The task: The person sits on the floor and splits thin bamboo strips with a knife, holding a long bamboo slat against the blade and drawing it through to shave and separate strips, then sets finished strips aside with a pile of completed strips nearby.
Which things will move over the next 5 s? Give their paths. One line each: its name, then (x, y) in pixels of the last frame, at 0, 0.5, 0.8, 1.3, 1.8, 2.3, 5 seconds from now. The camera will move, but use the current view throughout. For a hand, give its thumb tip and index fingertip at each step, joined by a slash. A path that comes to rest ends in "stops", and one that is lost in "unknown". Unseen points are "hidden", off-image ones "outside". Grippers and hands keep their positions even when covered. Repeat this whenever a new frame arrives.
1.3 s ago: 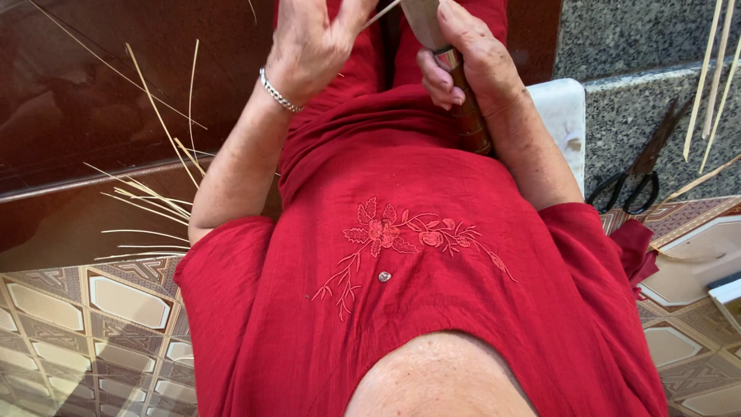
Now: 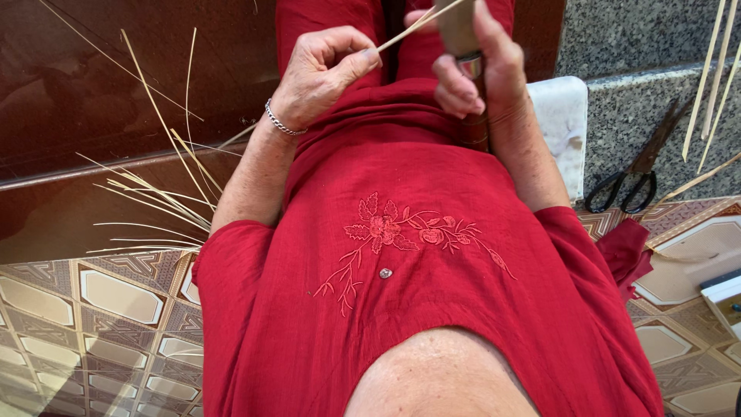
wooden-handled knife: (469, 64) (443, 78) (436, 79) (460, 63) (448, 74) (446, 78) (421, 81)
left hand: (378, 52)/(381, 57) (384, 47)/(386, 50) (386, 48)/(387, 53) (364, 52)/(361, 58) (369, 59)/(366, 67) (374, 61)/(371, 67) unknown
right hand: outside/(409, 18) (445, 25)/(389, 39) (439, 30)/(393, 36) (473, 10)/(417, 13) (462, 19)/(397, 30) (458, 24)/(390, 44) (408, 27)/(383, 48)

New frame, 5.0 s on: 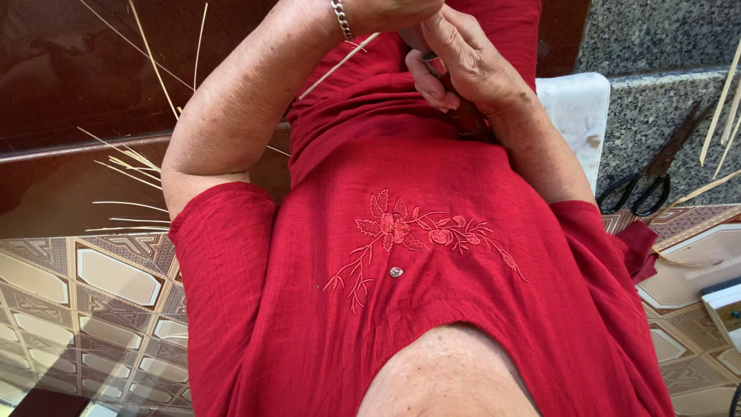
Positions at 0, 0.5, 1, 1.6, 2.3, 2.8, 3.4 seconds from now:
wooden-handled knife: (440, 72) (375, 76) (497, 53) (550, 11) (513, 33) (534, 19) (480, 28)
thin bamboo strip: hidden hidden (145, 17) outside outside (431, 0) outside
right hand: (431, 14)/(401, 35) (364, 75)/(339, 62) (515, 19)/(460, 8) outside outside outside outside

